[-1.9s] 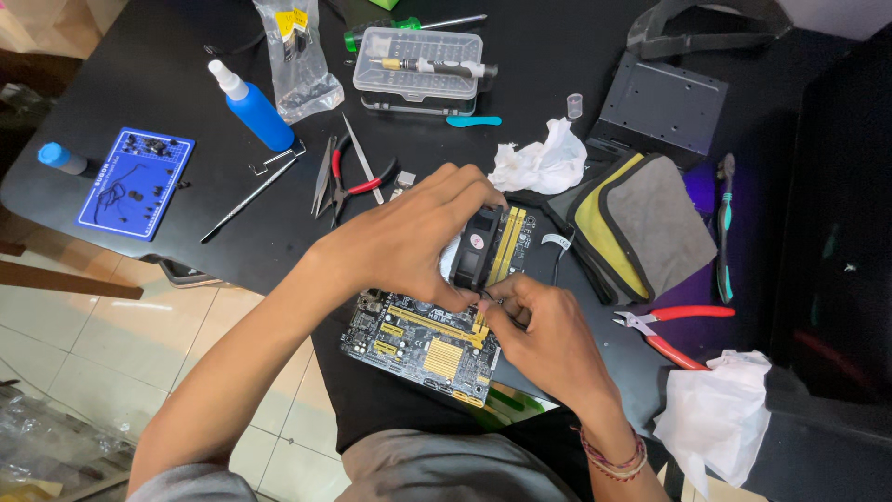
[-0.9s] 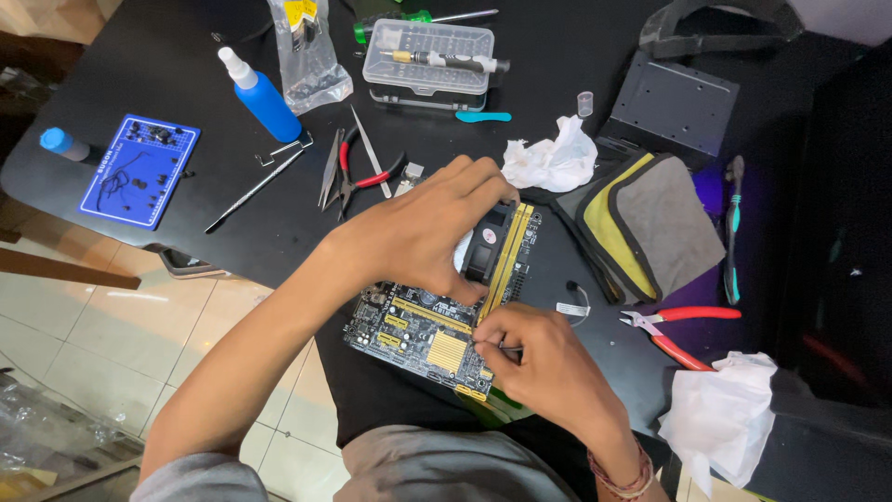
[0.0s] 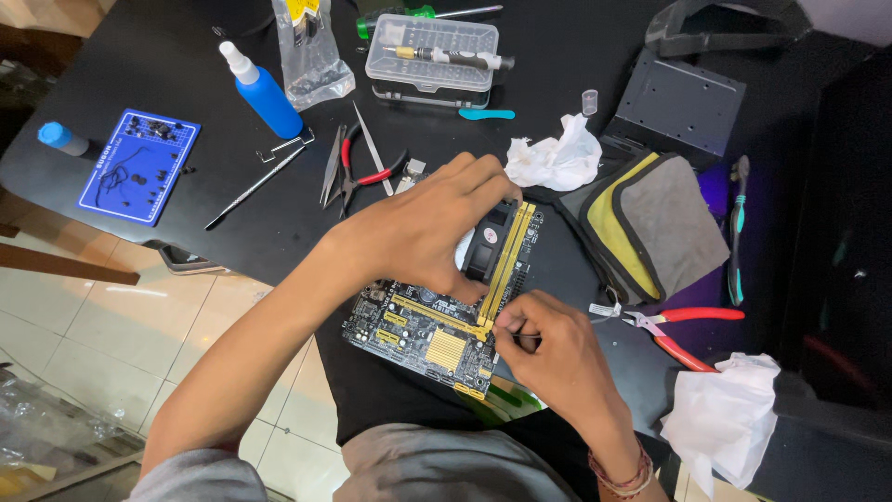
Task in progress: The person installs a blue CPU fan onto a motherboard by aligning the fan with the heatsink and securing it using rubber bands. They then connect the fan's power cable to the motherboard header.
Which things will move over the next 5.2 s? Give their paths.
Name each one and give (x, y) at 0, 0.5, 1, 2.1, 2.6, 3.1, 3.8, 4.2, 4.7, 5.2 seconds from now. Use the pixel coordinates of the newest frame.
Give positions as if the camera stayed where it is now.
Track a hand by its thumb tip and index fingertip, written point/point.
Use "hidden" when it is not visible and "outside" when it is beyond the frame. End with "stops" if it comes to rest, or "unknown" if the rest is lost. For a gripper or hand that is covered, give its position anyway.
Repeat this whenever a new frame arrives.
right hand: (508, 330)/(508, 338) (503, 324)/(521, 357) (497, 335)/(506, 343) (549, 271)/(545, 277) (545, 252)/(529, 258) (536, 241)/(523, 246) (529, 229)/(547, 210) (553, 203)/(551, 191) (534, 193)/(523, 168) (534, 201)/(503, 196)

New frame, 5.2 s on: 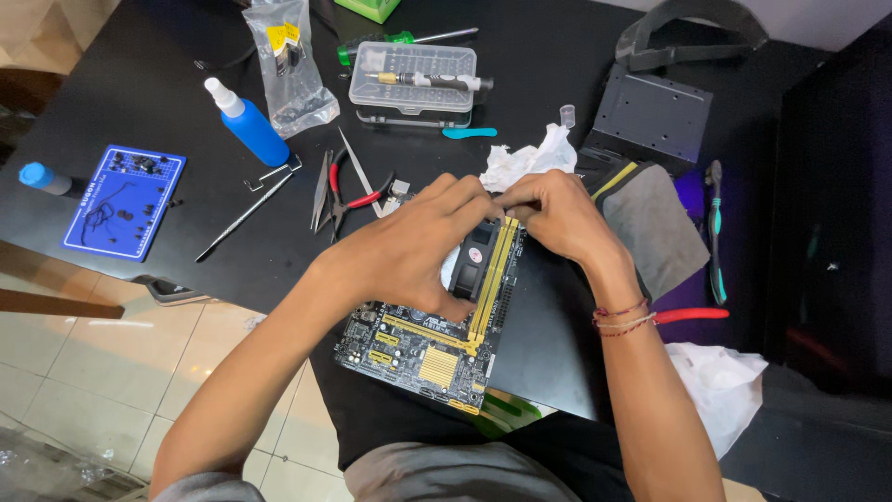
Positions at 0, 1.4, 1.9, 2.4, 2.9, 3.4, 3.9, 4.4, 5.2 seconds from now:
black CPU fan with blue blades: (474, 259) (472, 258) (465, 255) (471, 256) (505, 271) (504, 273) (503, 270) (469, 253) (472, 251)
left hand: (466, 315)/(498, 222) (466, 314)/(499, 226) (453, 307)/(463, 184) (457, 305)/(458, 185) (447, 324)/(439, 176) (448, 327)/(443, 181) (447, 316)/(443, 181) (457, 321)/(456, 192) (454, 308)/(453, 187)
right hand: (520, 215)/(489, 212) (453, 328)/(502, 226) (447, 315)/(488, 220) (456, 312)/(494, 212) (479, 328)/(508, 228) (475, 327)/(503, 227) (472, 324)/(506, 226) (439, 306)/(501, 195) (448, 331)/(507, 209)

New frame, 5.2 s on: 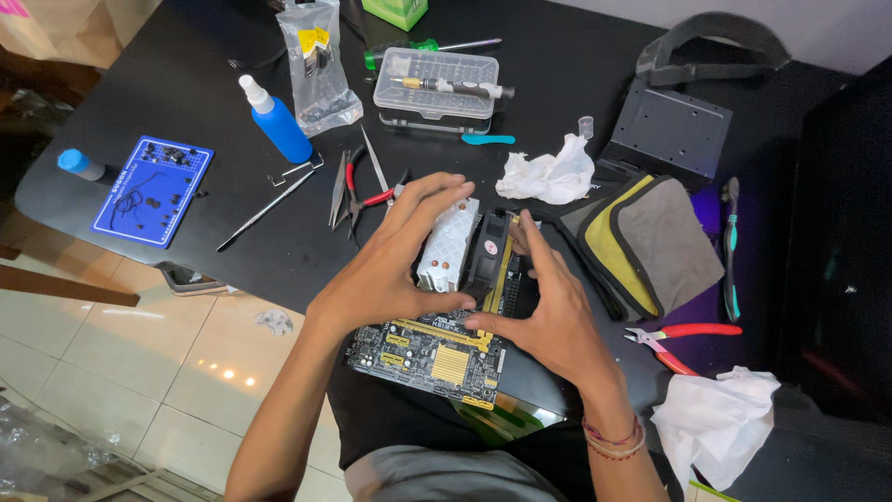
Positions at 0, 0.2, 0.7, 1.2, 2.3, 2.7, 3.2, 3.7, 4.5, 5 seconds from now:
bent wire fan clip: (295, 169) (295, 169) (295, 169) (295, 169) (295, 169) (300, 172) (305, 178) (308, 160) (482, 249) (528, 261)
bent wire fan clip: (298, 172) (298, 172) (298, 172) (298, 172) (298, 172) (303, 174) (308, 180) (310, 163) (485, 250) (541, 268)
left hand: (469, 308)/(474, 189) (476, 315)/(454, 187) (416, 257)/(429, 242) (336, 265)/(378, 275) (292, 202)/(291, 183) (297, 182)/(296, 171) (297, 188)/(295, 189) (301, 177)/(297, 175) (456, 262)/(463, 245) (502, 296)/(503, 271)
right hand: (461, 331)/(525, 214) (475, 334)/(545, 215) (525, 263)/(532, 245) (540, 256)/(535, 258) (352, 275)/(349, 207) (312, 217)/(310, 216) (320, 179)/(327, 186) (341, 172)/(331, 155) (512, 252)/(502, 250) (545, 281)/(529, 274)

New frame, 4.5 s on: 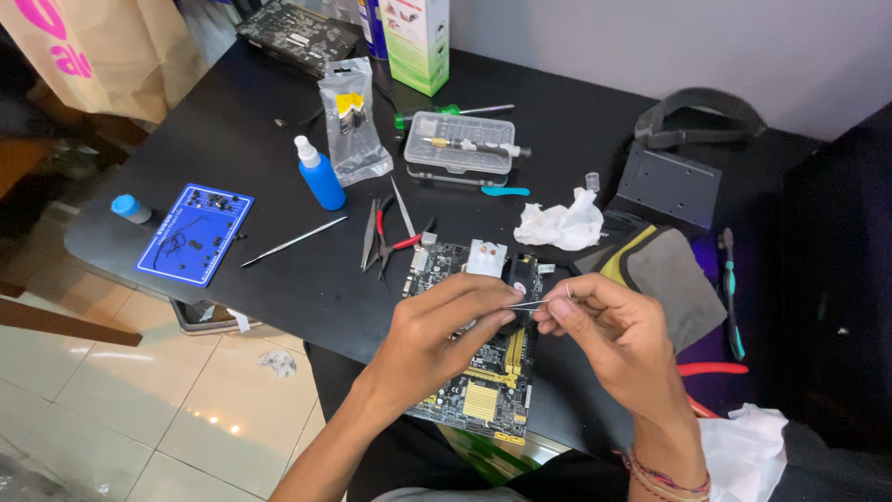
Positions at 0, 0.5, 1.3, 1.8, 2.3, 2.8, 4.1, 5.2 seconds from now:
black CPU fan with blue blades: (523, 279) (523, 279) (523, 279) (523, 279) (523, 279) (523, 279) (523, 279) (583, 319)
bent wire fan clip: (531, 304) (580, 320) (587, 343) (614, 345) (585, 337) (585, 328) (607, 360) (622, 332)
bent wire fan clip: (534, 305) (590, 327) (590, 345) (623, 352) hidden hidden hidden hidden
left hand: (509, 316)/(517, 301) (551, 351)/(553, 327) (565, 355)/(568, 344) (586, 349)/(585, 347) (565, 334)/(563, 323) (573, 337)/(579, 334) (591, 354)/(591, 359) (588, 351)/(585, 358)
right hand: (557, 307)/(546, 303) (589, 338)/(572, 329) (586, 348)/(589, 337) (616, 361)/(600, 371) (602, 347)/(581, 347) (606, 351)/(588, 363) (614, 380)/(611, 364) (630, 350)/(626, 344)

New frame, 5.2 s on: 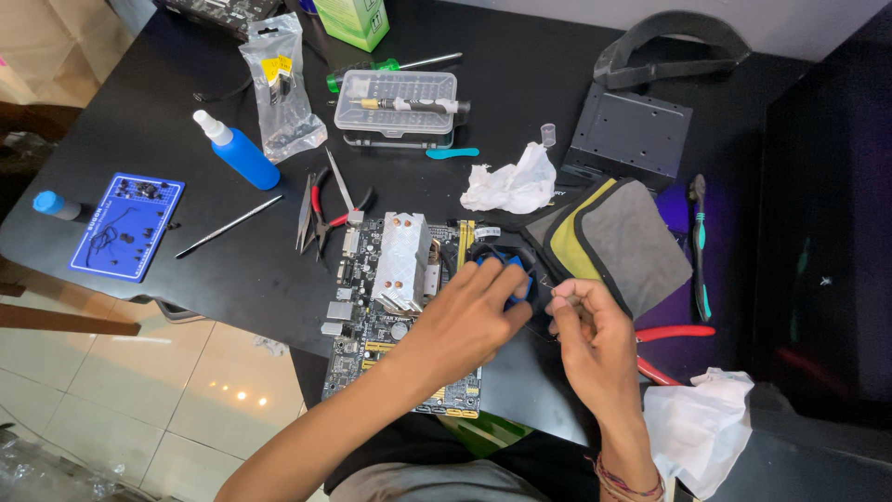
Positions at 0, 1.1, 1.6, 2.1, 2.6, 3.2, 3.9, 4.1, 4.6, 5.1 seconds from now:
black CPU fan with blue blades: (505, 276) (502, 279) (507, 277) (470, 277) (423, 275) (419, 266) (426, 267) stops
bent wire fan clip: (545, 284) (543, 293) (549, 295) (508, 302) (470, 311) (447, 316) stops
left hand: (511, 308)/(508, 315) (518, 323)/(513, 326) (505, 331)/(538, 246) (465, 321)/(478, 233) (442, 322)/(454, 227) (438, 313)/(441, 225) (441, 312)/(447, 227) (438, 313)/(446, 228) (439, 312)/(448, 228) (447, 307)/(452, 234)
right hand: (558, 301)/(555, 295) (553, 305)/(542, 299) (558, 308)/(549, 296) (518, 305)/(512, 303) (476, 318)/(470, 316) (448, 327)/(449, 323) (442, 326)/(449, 322) (435, 329)/(444, 325) (437, 332)/(446, 326) (440, 327)/(442, 319)

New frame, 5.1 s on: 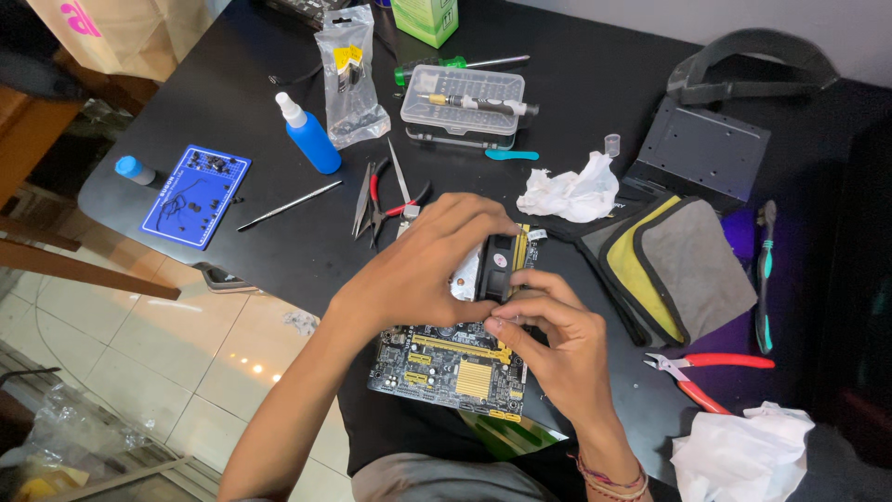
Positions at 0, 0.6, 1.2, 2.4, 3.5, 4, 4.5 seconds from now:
black CPU fan with blue blades: (496, 266) (498, 265) (500, 264) (500, 266) (510, 268) (513, 272) (523, 293)
bent wire fan clip: (492, 314) (512, 319) (485, 314) (492, 250) (476, 252) (483, 272) (528, 217)
left hand: (503, 306)/(517, 234) (515, 319)/(500, 316) (482, 314)/(470, 321) (491, 262)/(482, 264) (469, 261)/(480, 247) (475, 291)/(489, 260) (519, 225)/(532, 208)
right hand: (491, 324)/(493, 317) (499, 322)/(503, 319) (491, 330)/(497, 316) (506, 290)/(528, 260) (521, 290)/(531, 250) (512, 288)/(531, 262) (522, 321)/(543, 297)

